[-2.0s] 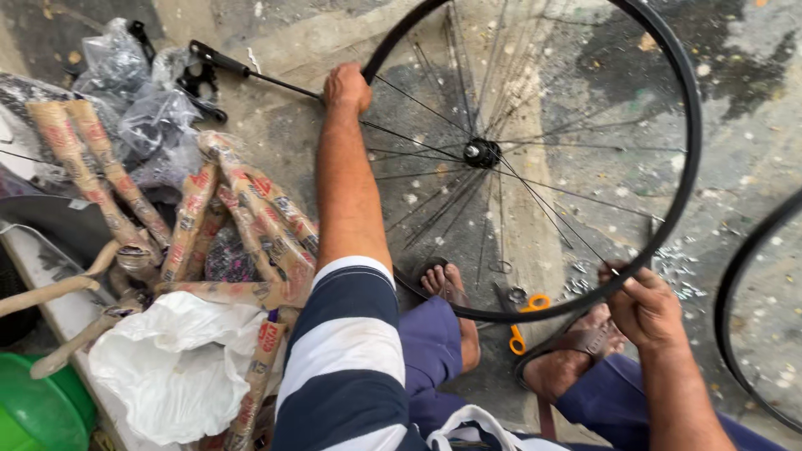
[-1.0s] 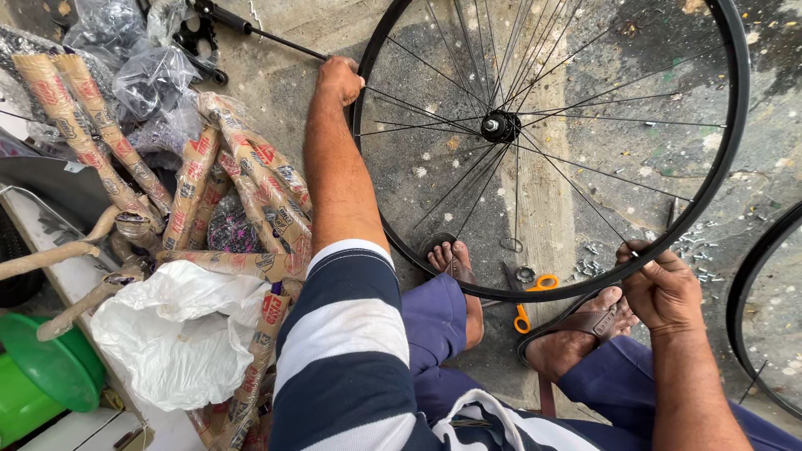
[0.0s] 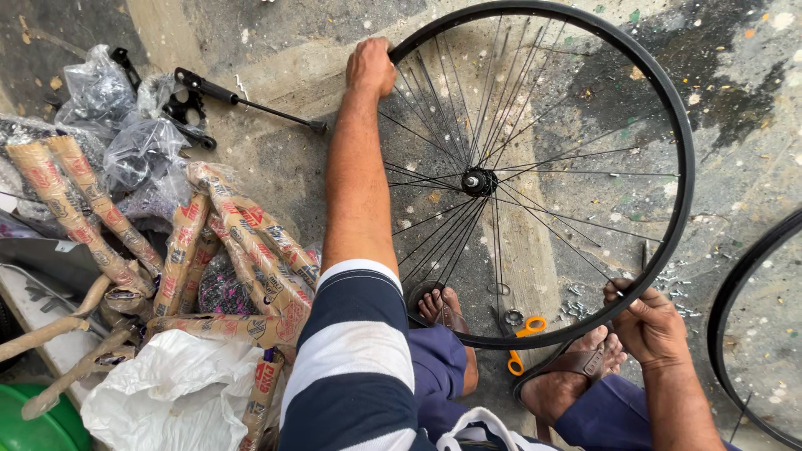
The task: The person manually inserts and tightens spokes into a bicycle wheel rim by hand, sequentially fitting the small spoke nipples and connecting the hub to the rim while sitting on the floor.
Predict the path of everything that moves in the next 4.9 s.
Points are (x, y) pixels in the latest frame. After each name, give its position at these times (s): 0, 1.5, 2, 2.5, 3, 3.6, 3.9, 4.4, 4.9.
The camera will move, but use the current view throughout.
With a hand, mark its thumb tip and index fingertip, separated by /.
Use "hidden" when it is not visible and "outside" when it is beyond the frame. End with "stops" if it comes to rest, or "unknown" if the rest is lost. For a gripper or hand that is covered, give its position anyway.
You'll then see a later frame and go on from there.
black spoked bicycle wheel: (514, 175) (486, 174) (479, 191) (469, 201) (465, 199) (465, 203) (465, 205) (462, 204) (478, 197)
left hand: (386, 65)/(392, 48) (521, 30)/(526, 10) (588, 279)/(587, 270) (579, 294)/(589, 284) (563, 299)/(579, 292) (561, 299)/(579, 302) (582, 306)/(591, 293) (581, 294)/(582, 279) (611, 291)/(605, 271)
right hand: (631, 301)/(622, 286) (623, 303)/(604, 285) (609, 280)/(604, 265) (592, 303)/(594, 280) (583, 315)/(590, 282) (583, 315)/(592, 283) (590, 310)/(601, 283) (582, 304)/(591, 281) (610, 293)/(618, 274)

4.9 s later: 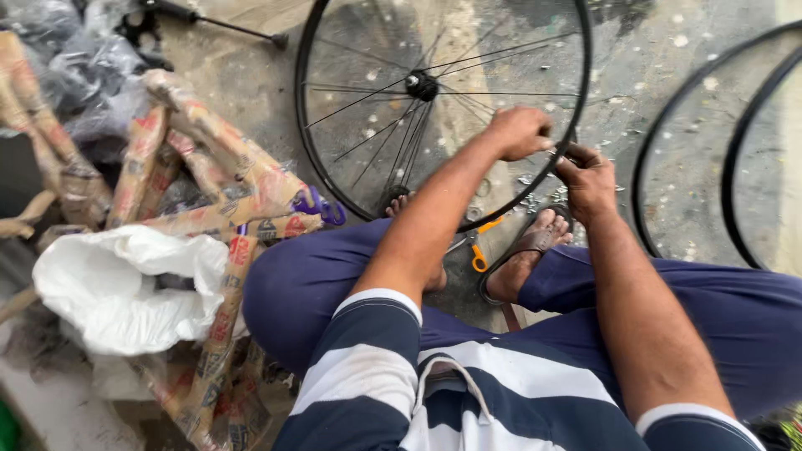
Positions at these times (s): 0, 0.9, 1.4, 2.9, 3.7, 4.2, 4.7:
left hand: (554, 147)/(547, 136) (531, 144)/(534, 133) (529, 146)/(535, 134) (543, 156)/(543, 148) (545, 149)/(548, 138) (536, 151)/(546, 142) (546, 148)/(550, 141)

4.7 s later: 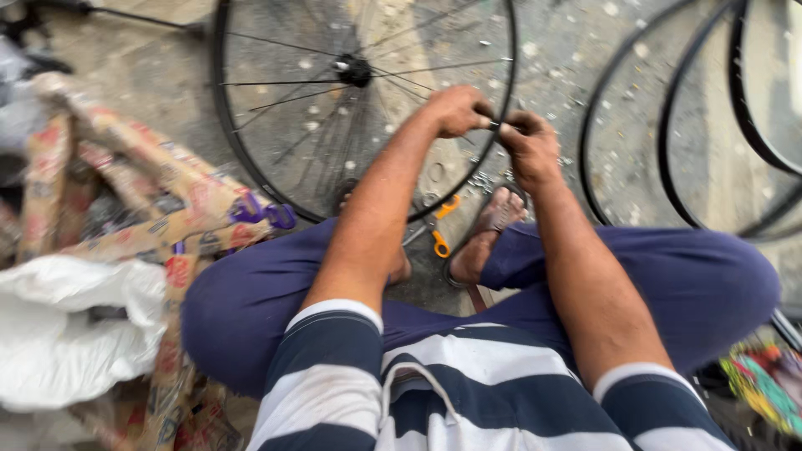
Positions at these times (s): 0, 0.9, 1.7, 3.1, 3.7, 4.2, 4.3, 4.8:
black spoked bicycle wheel: (361, 70) (372, 53) (373, 48) (387, 47) (393, 53) (375, 70) (361, 74) (359, 69)
left hand: (492, 126)/(495, 118) (511, 115)/(518, 99) (523, 83)/(501, 65) (223, 24)/(211, 16) outside outside (475, 20)/(479, 10) (486, 116)/(492, 107)
right hand: (501, 128)/(505, 118) (515, 117)/(520, 107) (523, 105)/(505, 105) (529, 123)/(515, 126) (525, 124)/(512, 131) (520, 120)/(505, 124) (511, 121)/(498, 125) (501, 113)/(512, 106)

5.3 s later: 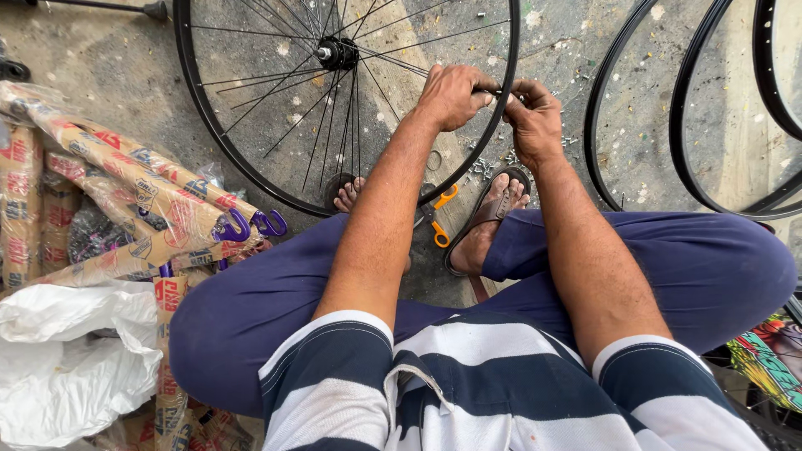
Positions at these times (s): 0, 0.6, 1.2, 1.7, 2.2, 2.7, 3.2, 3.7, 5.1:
black spoked bicycle wheel: (343, 54) (344, 55) (343, 55) (343, 56) (342, 43) (340, 50) (345, 49) (347, 47) (356, 41)
left hand: (490, 98)/(495, 90) (488, 96)/(498, 93) (487, 94)/(497, 94) (490, 92)/(498, 94) (497, 89)/(492, 75) (492, 84)/(484, 75) (495, 79)/(492, 73) (498, 80)/(492, 78) (505, 68)/(504, 66)
right hand: (503, 96)/(508, 86) (503, 101)/(509, 90) (503, 101)/(508, 91) (503, 101)/(509, 91) (503, 96)/(504, 86) (498, 88)/(499, 75) (498, 85)/(499, 74) (498, 83)/(498, 73) (494, 107)/(494, 112)

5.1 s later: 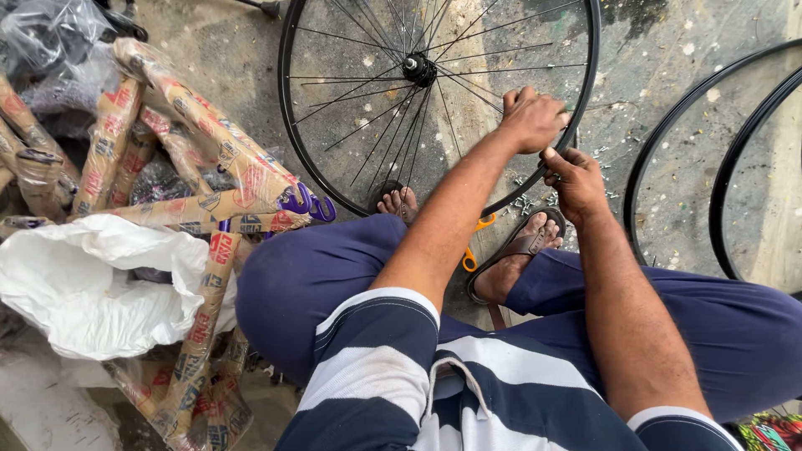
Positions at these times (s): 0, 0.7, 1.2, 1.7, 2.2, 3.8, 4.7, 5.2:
black spoked bicycle wheel: (434, 69) (434, 64) (435, 62) (443, 56) (451, 61) (437, 67) (436, 77) (437, 65)
left hand: (564, 118)/(563, 117) (567, 118)/(566, 118) (578, 107)/(577, 86) outside outside outside unknown
right hand: (547, 151)/(545, 156) (555, 146)/(552, 149) (559, 145)/(554, 147) (548, 143)/(547, 149) (544, 149)/(547, 161) (541, 151)/(546, 165) (538, 151)/(544, 165) (588, 136)/(563, 159)

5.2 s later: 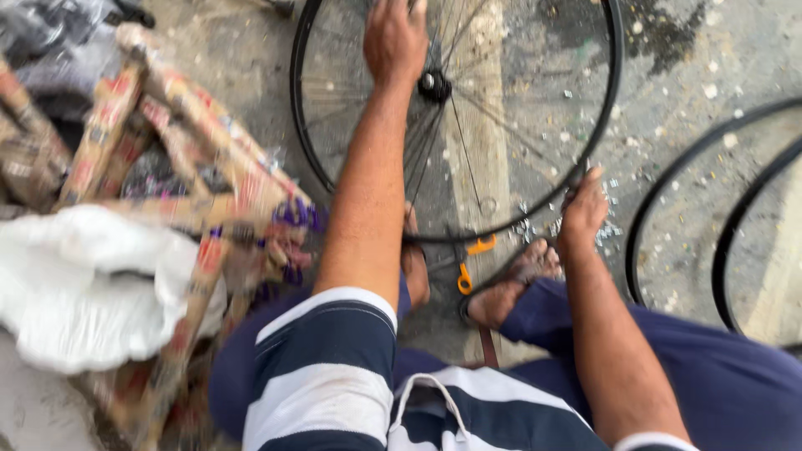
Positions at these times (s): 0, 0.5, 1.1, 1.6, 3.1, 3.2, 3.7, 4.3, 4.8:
black spoked bicycle wheel: (451, 80) (442, 86) (444, 79) (443, 82) (447, 75) (446, 75) (439, 92) (433, 102) (438, 105)
left hand: outside (466, 157)/(459, 160) (476, 137)/(480, 159) (415, 96)/(411, 86) (467, 144)/(473, 147) (489, 169)/(493, 179) (527, 196)/(511, 193) (549, 177)/(552, 187) (557, 179)/(551, 184)
right hand: (599, 170)/(571, 189) (512, 194)/(510, 203) (526, 195)/(527, 203) (526, 203)/(523, 220) (519, 195)/(512, 208) (517, 194)/(509, 206) (556, 223)/(554, 210) (594, 213)/(593, 204) (584, 207)/(579, 208)

